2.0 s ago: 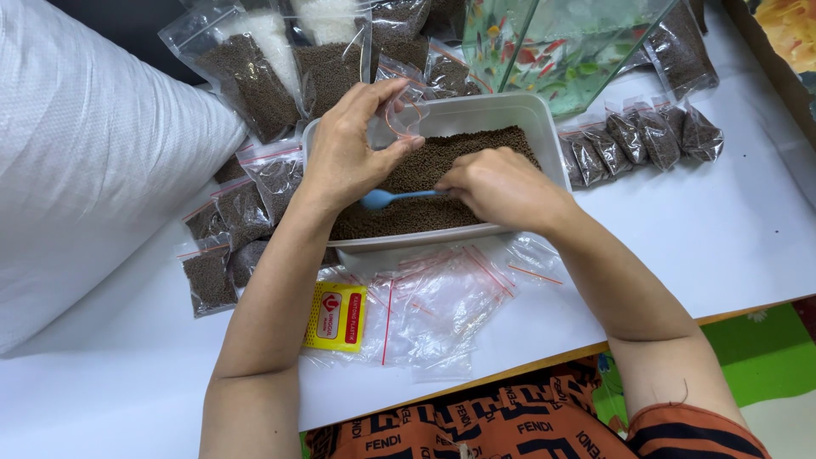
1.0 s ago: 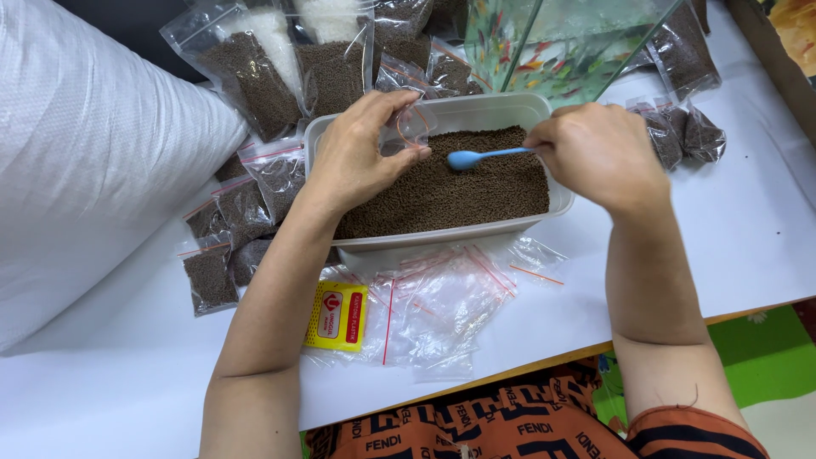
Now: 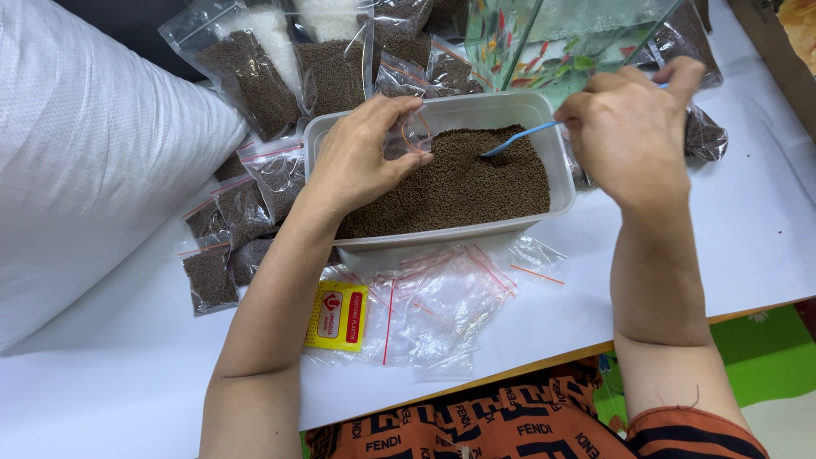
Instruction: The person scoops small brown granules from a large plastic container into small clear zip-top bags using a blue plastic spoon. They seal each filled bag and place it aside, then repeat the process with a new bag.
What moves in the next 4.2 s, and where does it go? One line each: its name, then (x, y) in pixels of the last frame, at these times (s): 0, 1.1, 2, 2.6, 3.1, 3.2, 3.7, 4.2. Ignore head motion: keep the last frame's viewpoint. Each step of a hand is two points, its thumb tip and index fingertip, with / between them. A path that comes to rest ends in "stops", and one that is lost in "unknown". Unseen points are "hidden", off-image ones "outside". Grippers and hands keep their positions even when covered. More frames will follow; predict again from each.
blue plastic spoon: (535, 130) (538, 136) (509, 127) (508, 119) (474, 132) (465, 136) (512, 121) (496, 148)
left hand: (426, 158)/(421, 103) (426, 164)/(422, 108) (421, 166)/(416, 114) (419, 170)/(415, 117) (422, 173)/(421, 123) (425, 174)/(423, 123) (420, 170)/(415, 121) (419, 172)/(415, 123)
right hand: (568, 118)/(557, 122) (567, 127)/(562, 125) (547, 120)/(545, 114) (548, 111)/(547, 107) (505, 129)/(496, 122) (497, 132)/(490, 126) (565, 112)/(559, 103) (536, 141)/(526, 136)

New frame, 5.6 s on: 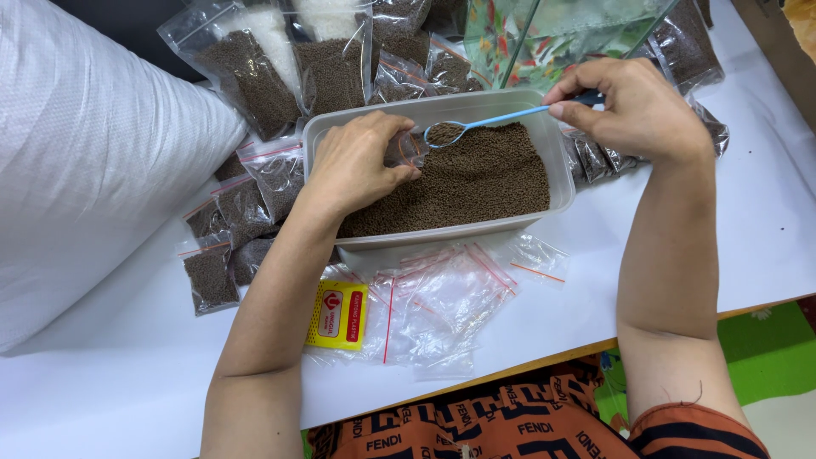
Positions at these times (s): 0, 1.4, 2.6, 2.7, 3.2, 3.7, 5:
blue plastic spoon: (505, 117) (525, 152) (486, 138) (484, 139) (507, 118) (472, 133) (522, 132)
right hand: (555, 109)/(550, 103) (581, 135)/(573, 136) (519, 130)/(512, 125) (520, 130)/(512, 124) (549, 110)/(543, 103) (514, 125)/(509, 121) (560, 125)/(557, 117)

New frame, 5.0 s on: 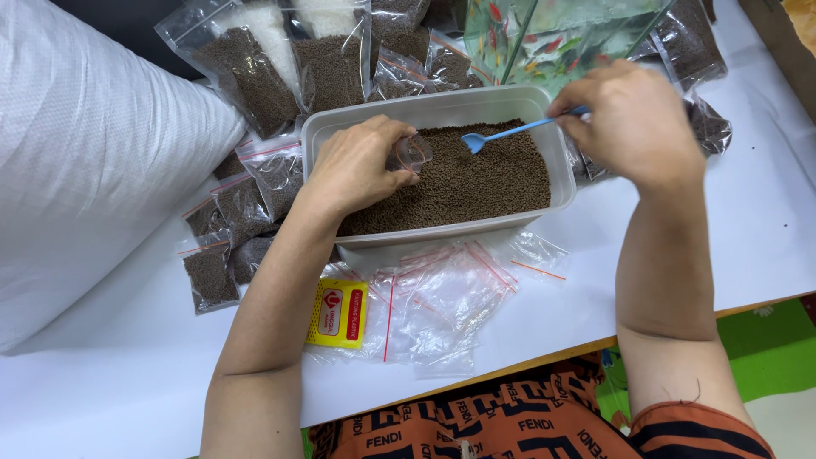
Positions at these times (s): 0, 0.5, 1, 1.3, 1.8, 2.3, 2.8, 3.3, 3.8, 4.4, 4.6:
blue plastic spoon: (523, 129) (485, 139) (507, 124) (521, 111) (468, 134) (470, 135) (521, 150) (502, 119) (464, 140) (491, 120) (505, 112)
right hand: (561, 122)/(558, 113) (515, 134)/(515, 126) (545, 117)/(544, 109) (567, 105)/(567, 97) (501, 128)/(502, 119) (513, 126)/(510, 126) (573, 133)/(567, 132) (539, 111)/(538, 108) (498, 139)/(498, 137) (532, 122)/(526, 113) (548, 114)/(543, 106)

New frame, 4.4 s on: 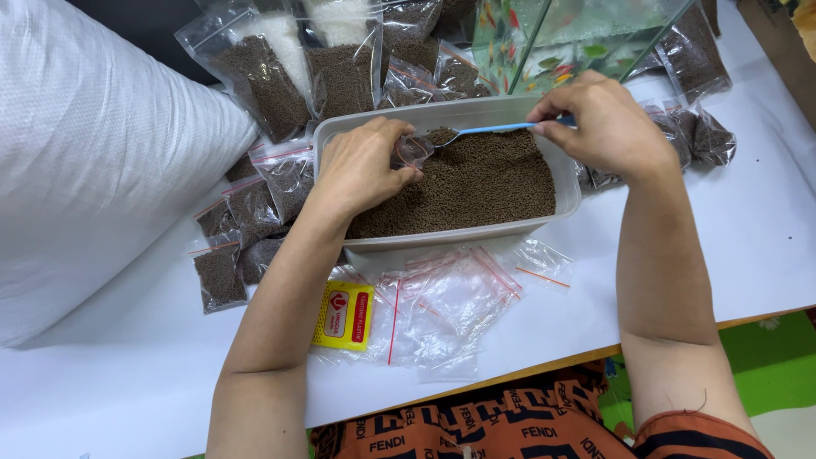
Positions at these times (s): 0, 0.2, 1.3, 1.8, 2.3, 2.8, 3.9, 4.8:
blue plastic spoon: (498, 128) (512, 120) (476, 142) (473, 141) (505, 117) (485, 139) (477, 139) (469, 137)
left hand: (419, 174)/(409, 130) (418, 174)/(410, 130) (421, 177)/(426, 135) (420, 177)/(421, 132) (412, 165)/(413, 121) (401, 157)/(405, 116) (404, 163)/(405, 116) (408, 160)/(406, 113)
right hand: (538, 131)/(533, 122) (555, 123)/(550, 115) (515, 137)/(509, 132) (515, 134)/(509, 132) (557, 113)/(549, 104) (525, 140)/(523, 130) (507, 136)/(504, 130) (499, 133)/(499, 127)

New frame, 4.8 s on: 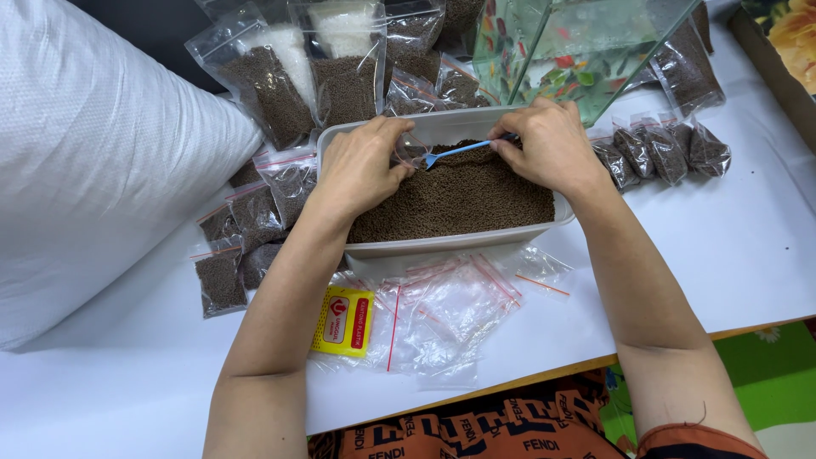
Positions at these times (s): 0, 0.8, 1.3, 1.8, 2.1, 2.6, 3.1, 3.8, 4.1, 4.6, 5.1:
blue plastic spoon: (469, 148) (469, 148) (468, 181) (498, 148) (501, 131) (461, 141) (508, 132) (464, 183) (465, 182) (465, 187) (474, 179)
right hand: (499, 145)/(499, 139) (497, 145)/(496, 141) (496, 173)/(494, 168) (537, 139)/(533, 135) (538, 127)/(535, 121) (490, 137)/(491, 132) (552, 127)/(547, 120) (494, 176)/(493, 174) (500, 177)/(501, 173) (497, 180)/(496, 178) (510, 173)/(509, 171)

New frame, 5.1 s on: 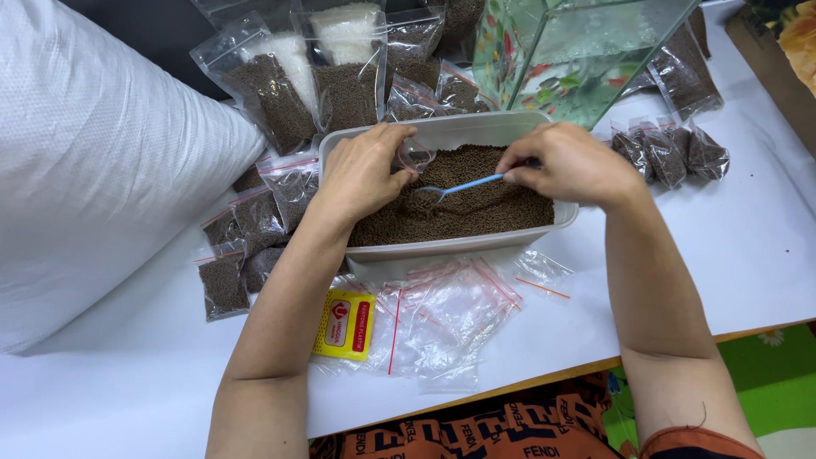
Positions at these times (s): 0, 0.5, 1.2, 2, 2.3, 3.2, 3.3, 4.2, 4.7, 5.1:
blue plastic spoon: (474, 184) (508, 145) (465, 157) (471, 150) (512, 140) (450, 151) (447, 149) (447, 146) (445, 154) (443, 176)
small clear zip-top bag: (414, 154) (415, 153) (419, 160) (413, 158) (418, 151) (394, 148) stops
left hand: (411, 175)/(412, 129) (413, 174)/(413, 129) (418, 180)/(423, 138) (415, 180)/(416, 134) (423, 171)/(417, 128) (398, 168)/(391, 125) stops
right hand: (510, 177)/(508, 176) (553, 143)/(547, 139) (493, 154)/(490, 152) (510, 148)/(502, 145) (559, 144)/(556, 144) (483, 148)/(479, 145) (479, 146)/(477, 143) (481, 145)/(477, 138) (477, 147)/(474, 144) (475, 167)/(474, 163)

